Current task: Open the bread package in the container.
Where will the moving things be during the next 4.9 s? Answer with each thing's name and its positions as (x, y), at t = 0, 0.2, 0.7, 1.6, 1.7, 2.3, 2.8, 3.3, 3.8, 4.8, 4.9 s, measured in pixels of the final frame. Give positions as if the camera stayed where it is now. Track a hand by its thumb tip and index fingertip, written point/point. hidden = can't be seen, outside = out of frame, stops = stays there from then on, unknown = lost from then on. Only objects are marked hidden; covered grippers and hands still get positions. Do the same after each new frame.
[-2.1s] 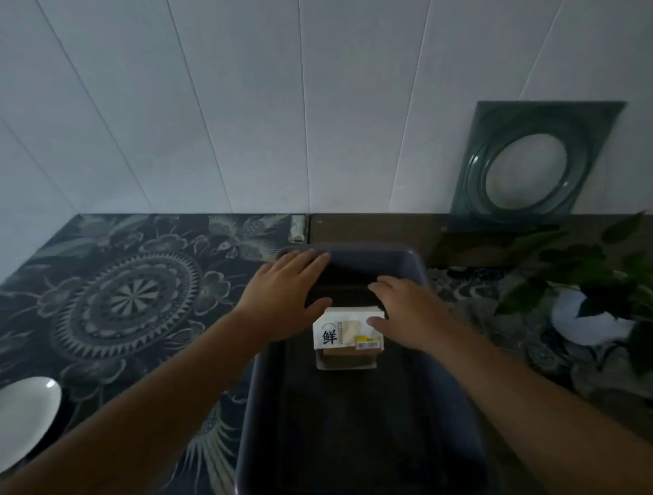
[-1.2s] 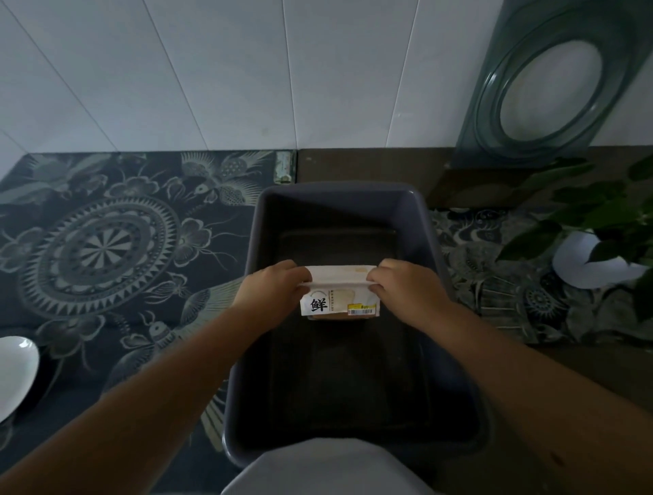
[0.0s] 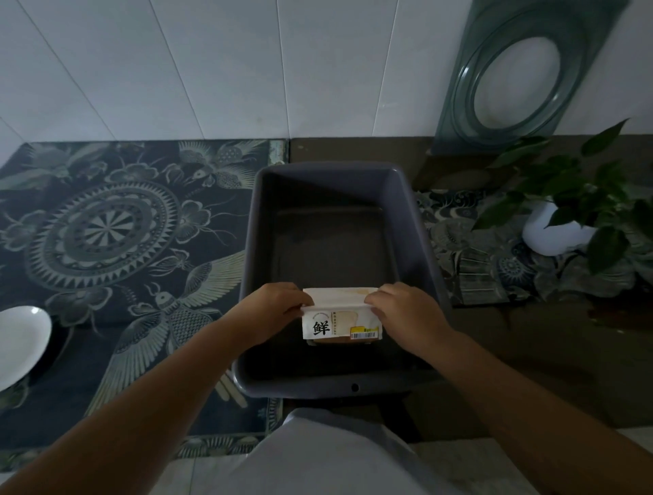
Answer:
white paper bread bag: (341, 315) (340, 315) (338, 315) (342, 319) (343, 319) (347, 322) (345, 322) (346, 321) (342, 318) (353, 310) (353, 309)
left hand: (303, 310)/(313, 302) (300, 309)/(306, 299) (297, 304)/(292, 311) (308, 313)/(311, 303) (310, 308)/(312, 303) (317, 315)/(330, 295) (314, 302)/(327, 291) (321, 305)/(328, 289) (319, 291)/(324, 302) (328, 322)/(337, 312) (328, 326)/(335, 317)
right hand: (376, 315)/(370, 305) (376, 315)/(371, 305) (371, 310)/(367, 306) (377, 306)/(372, 298) (375, 302)/(370, 299) (373, 303)/(366, 295) (369, 303)/(363, 298) (366, 307)/(365, 294) (364, 294)/(363, 298) (350, 273)/(350, 279) (350, 270)/(349, 275)

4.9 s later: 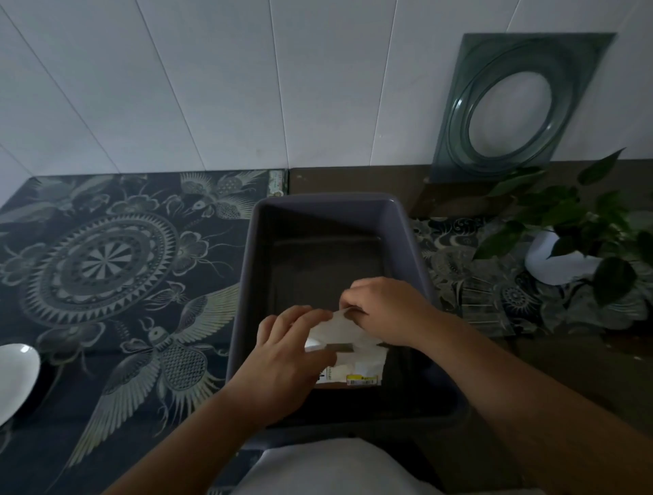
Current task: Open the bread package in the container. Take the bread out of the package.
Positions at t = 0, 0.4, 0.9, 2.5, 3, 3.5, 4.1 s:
white paper bread bag: (348, 353) (340, 337) (331, 333) (334, 348) (331, 350) (331, 364) (333, 378)
stack of bread slices: (333, 386) (333, 386) hidden hidden hidden hidden (334, 367)
left hand: (321, 371)/(329, 361) (321, 401)/(329, 390) (306, 385)/(320, 346) (281, 424)/(315, 403) (298, 405)/(320, 374) (315, 397)/(313, 337) (315, 400)/(314, 338)
right hand: (344, 310)/(344, 315) (348, 281)/(352, 290) (341, 348)/(338, 341) (323, 374)/(325, 354) (320, 352)/(323, 343) (319, 357)/(322, 352) (327, 353)/(332, 347)

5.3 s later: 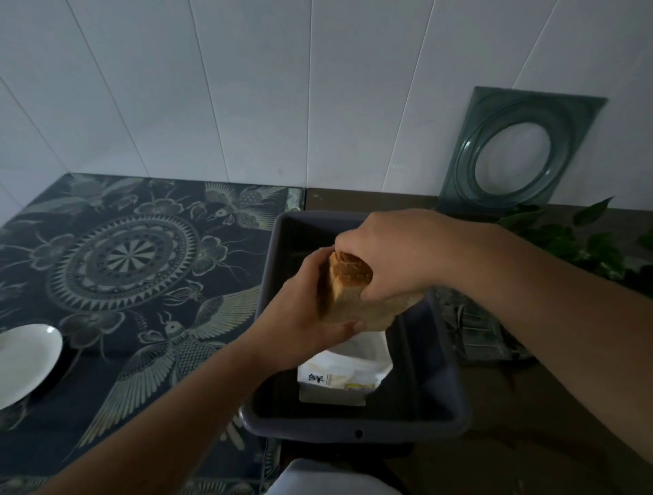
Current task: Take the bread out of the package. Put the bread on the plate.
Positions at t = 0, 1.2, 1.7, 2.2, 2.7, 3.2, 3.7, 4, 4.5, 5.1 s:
stack of bread slices: (365, 291) (354, 330) (349, 356) outside outside hidden outside outside outside outside
left hand: (366, 328)/(348, 250) (342, 312)/(338, 290) (334, 360)/(320, 336) outside outside unknown
right hand: (352, 296)/(341, 265) (375, 317)/(370, 295) (369, 330)/(352, 316) (184, 489)/(178, 435) outside unknown

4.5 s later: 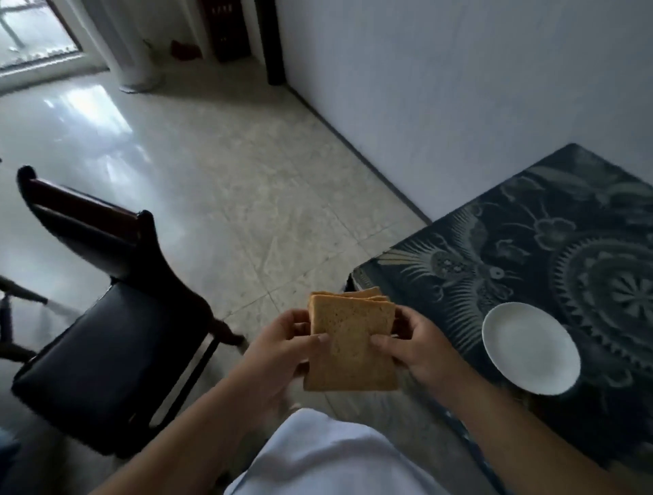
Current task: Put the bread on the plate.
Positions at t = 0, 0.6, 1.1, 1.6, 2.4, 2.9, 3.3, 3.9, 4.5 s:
stack of bread slices: (351, 341) (461, 379) (523, 405) (541, 363) (546, 333) stops
left hand: (328, 340)/(323, 321) (444, 351)/(456, 342) (511, 376)/(511, 350) (530, 336)/(532, 324) (539, 311)/(539, 302) (530, 317)/(536, 307) (526, 323)/(523, 308) (528, 329)/(523, 314) (524, 335)/(522, 312)
right hand: (367, 338)/(373, 310) (479, 394)/(510, 385) (548, 419)/(572, 420) (563, 374)/(587, 381) (560, 344)/(578, 345) (560, 336)/(570, 340) (554, 340)/(571, 346) (551, 345)/(562, 344) (553, 341)/(571, 344)

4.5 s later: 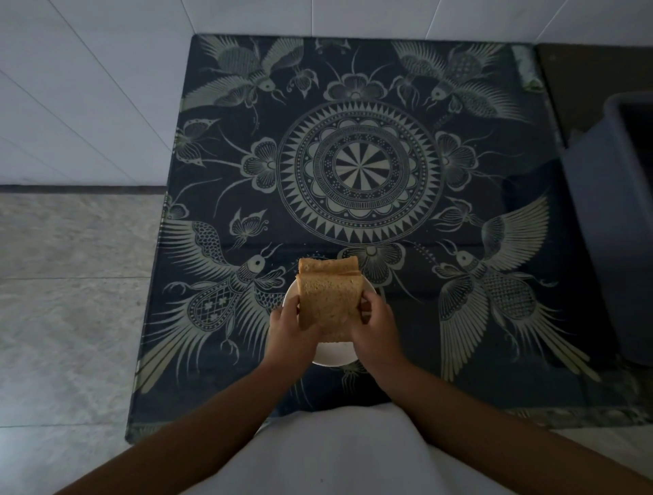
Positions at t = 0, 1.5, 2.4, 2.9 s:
stack of bread slices: (330, 300) (332, 314) stops
left hand: (319, 324)/(303, 294) (314, 346)/(305, 318) (290, 316)/(311, 320) (302, 323)/(318, 313)
right hand: (340, 307)/(353, 289) (347, 340)/(354, 322) (390, 310)/(375, 305) (362, 315)/(346, 311)

